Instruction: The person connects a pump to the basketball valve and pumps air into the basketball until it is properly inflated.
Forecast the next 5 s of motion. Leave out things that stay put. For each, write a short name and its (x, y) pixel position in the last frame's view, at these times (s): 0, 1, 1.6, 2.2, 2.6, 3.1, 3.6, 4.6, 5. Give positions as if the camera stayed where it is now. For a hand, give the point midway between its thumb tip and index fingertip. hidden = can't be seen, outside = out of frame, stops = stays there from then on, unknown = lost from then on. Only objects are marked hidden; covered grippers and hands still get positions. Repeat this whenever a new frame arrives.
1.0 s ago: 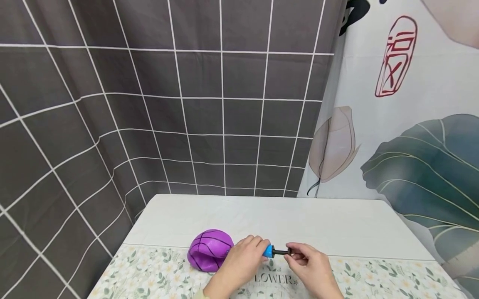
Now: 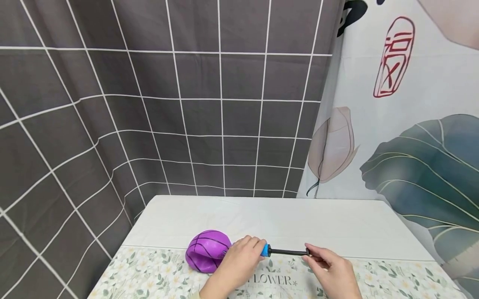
right hand: (308, 253) (299, 256) (313, 257) (282, 256) (287, 259) (315, 259) (308, 257) (301, 260) (316, 261)

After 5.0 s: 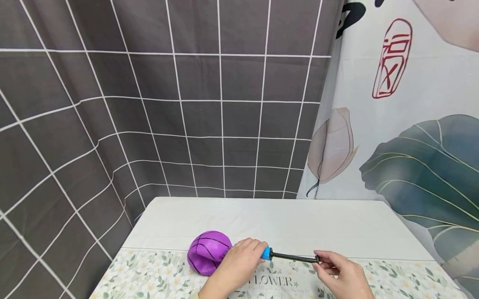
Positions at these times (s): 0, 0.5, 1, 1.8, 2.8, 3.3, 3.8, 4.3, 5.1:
right hand: (317, 261) (297, 257) (281, 260) (316, 263) (283, 261) (316, 264) (314, 262) (285, 263) (313, 265)

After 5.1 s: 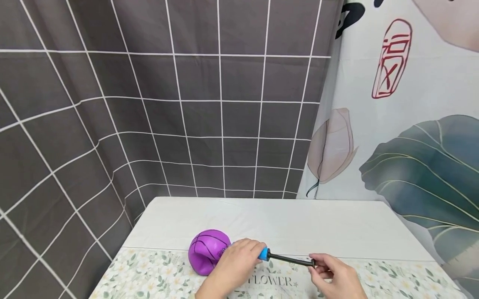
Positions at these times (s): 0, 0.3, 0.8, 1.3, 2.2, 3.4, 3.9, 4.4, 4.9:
right hand: (312, 265) (316, 266) (291, 262) (284, 265) (309, 266) (313, 269) (306, 263) (278, 263) (304, 267)

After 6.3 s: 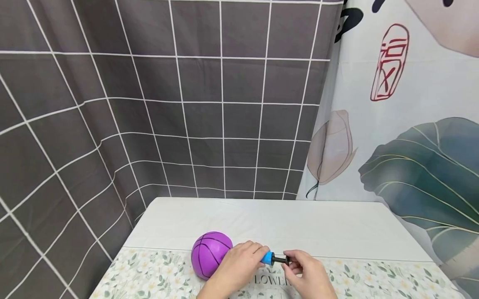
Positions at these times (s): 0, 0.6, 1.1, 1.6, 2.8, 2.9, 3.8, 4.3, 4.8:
right hand: (286, 262) (319, 261) (295, 257) (285, 260) (293, 261) (287, 262) (317, 267) (307, 262) (283, 261)

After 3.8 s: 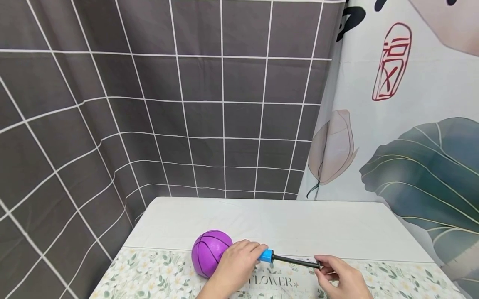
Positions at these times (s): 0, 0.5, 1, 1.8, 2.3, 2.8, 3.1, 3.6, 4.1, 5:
blue and black hand pump: (266, 255) (267, 255) (269, 257) (267, 256) (265, 255) (268, 258) (269, 258) (269, 253) (269, 248) (270, 244)
left hand: (266, 255) (267, 256) (270, 258) (268, 257) (266, 256) (270, 259) (271, 259) (268, 253) (266, 249) (266, 245)
right hand: (318, 268) (308, 263) (284, 261) (318, 269) (309, 265) (282, 262) (286, 264) (317, 260) (314, 250) (305, 243)

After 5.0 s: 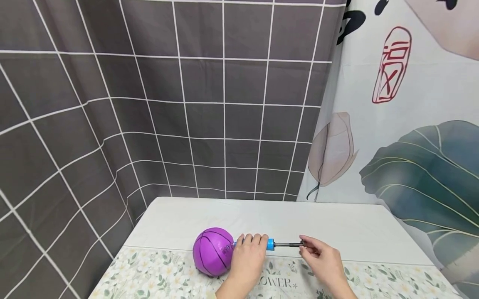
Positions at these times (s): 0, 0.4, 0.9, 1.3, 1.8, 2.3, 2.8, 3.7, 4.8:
right hand: (304, 244) (318, 245) (299, 243) (286, 247) (316, 246) (312, 244) (287, 247) (320, 246) (299, 246)

